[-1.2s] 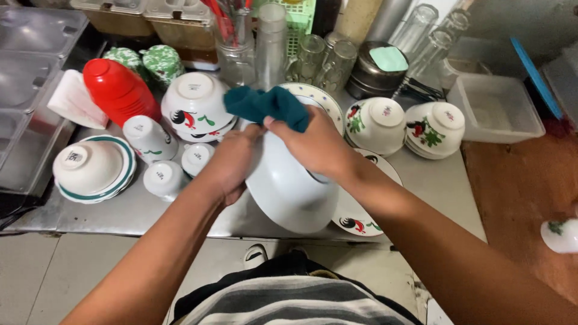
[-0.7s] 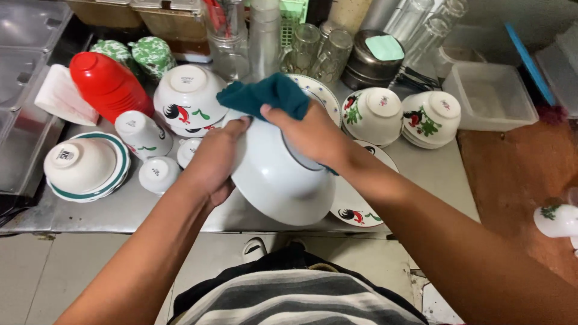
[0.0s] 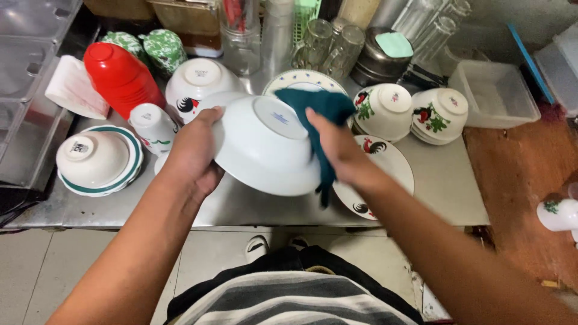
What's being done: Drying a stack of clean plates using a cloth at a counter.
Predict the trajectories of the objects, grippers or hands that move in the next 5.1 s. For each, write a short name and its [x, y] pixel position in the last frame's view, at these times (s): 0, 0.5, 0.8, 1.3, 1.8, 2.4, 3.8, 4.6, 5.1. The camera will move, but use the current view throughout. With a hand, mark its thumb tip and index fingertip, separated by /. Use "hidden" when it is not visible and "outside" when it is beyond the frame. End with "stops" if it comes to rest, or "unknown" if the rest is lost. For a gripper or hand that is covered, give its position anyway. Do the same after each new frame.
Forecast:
large white deep plate: [268, 144] [263, 151] [262, 150] [273, 146] [280, 121] [292, 141] [345, 132] [334, 138] [335, 154]
dark teal cloth: [321, 117] [284, 100] [270, 82] [342, 137] [353, 139] [377, 148] [421, 142] [406, 152] [414, 151]
left hand: [220, 109]/[237, 113] [214, 95]/[245, 108] [227, 87]/[245, 115] [234, 111]/[246, 117] [234, 101]/[252, 104] [242, 97]/[262, 103] [300, 103]/[316, 107] [293, 107]/[310, 109] [293, 110]/[309, 118]
right hand: [302, 113]/[284, 121] [266, 110]/[272, 116] [249, 100]/[267, 91] [324, 106]/[307, 112] [342, 111]/[335, 110] [359, 123]/[350, 113] [404, 131]/[379, 132] [397, 132]/[380, 129] [394, 140]/[368, 134]

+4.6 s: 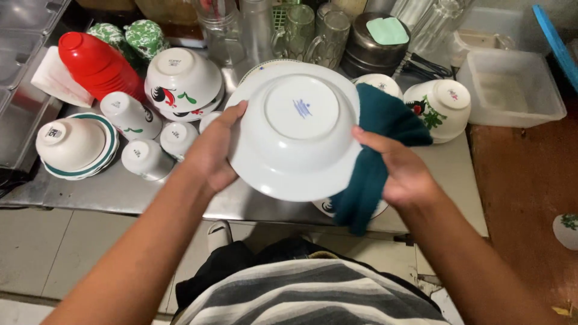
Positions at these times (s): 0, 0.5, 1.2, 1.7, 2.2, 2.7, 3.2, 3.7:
large white deep plate: [294, 130] [293, 147] [301, 137] [295, 136] [302, 152] [300, 146] [299, 131] [296, 132]
dark teal cloth: [375, 149] [381, 148] [381, 142] [375, 148] [391, 144] [384, 144] [375, 153] [370, 147]
left hand: [243, 94]/[270, 98] [244, 98]/[269, 108] [243, 118]/[269, 116] [240, 110]/[264, 108] [244, 107]/[268, 114] [253, 102]/[275, 112] [250, 104]/[269, 109] [241, 104]/[266, 109]
right hand: [362, 126]/[351, 122] [355, 135]/[336, 128] [368, 124]/[352, 119] [355, 130]/[343, 124] [364, 133]/[343, 132] [362, 131]/[342, 130] [363, 117]/[342, 115] [364, 121]/[344, 118]

